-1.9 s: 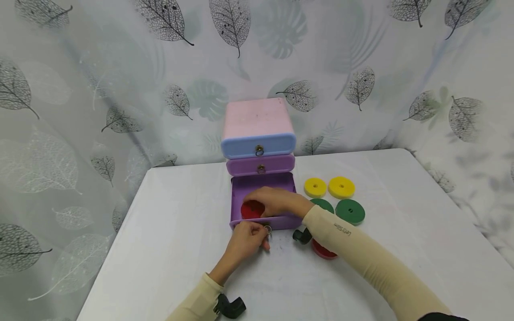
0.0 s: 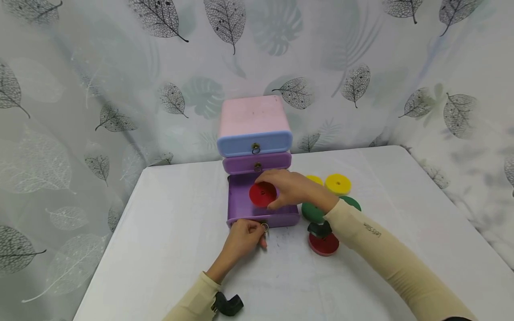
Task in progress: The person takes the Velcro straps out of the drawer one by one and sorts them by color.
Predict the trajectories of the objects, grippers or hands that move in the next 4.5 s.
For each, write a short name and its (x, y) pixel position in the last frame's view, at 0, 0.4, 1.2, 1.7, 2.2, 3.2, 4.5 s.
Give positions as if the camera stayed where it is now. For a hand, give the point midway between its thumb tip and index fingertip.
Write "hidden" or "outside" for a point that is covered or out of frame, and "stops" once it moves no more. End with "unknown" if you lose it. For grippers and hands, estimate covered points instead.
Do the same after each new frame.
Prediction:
red Velcro strap roll: (263, 194) (270, 193) (288, 190) (300, 194) (311, 197) (335, 202) (348, 212)
purple plastic drawer with ring pull: (262, 203) (262, 203) (261, 199) (260, 195) (260, 191) (261, 187) (261, 183)
left hand: (266, 234) (267, 233) (266, 224) (266, 217) (265, 209) (265, 203) (265, 197)
right hand: (264, 197) (271, 195) (289, 193) (300, 197) (311, 199) (337, 204) (349, 216)

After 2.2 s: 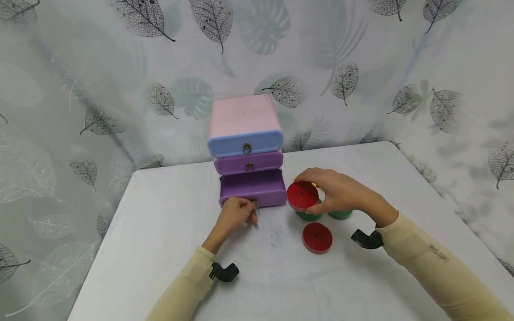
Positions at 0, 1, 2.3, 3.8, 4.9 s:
red Velcro strap roll: (303, 195) (326, 200) (339, 209) (351, 224) (351, 237)
purple plastic drawer with ring pull: (252, 191) (253, 187) (253, 183) (252, 180) (252, 178)
left hand: (257, 209) (258, 202) (257, 197) (257, 189) (257, 187)
right hand: (303, 198) (328, 201) (340, 213) (351, 226) (349, 240)

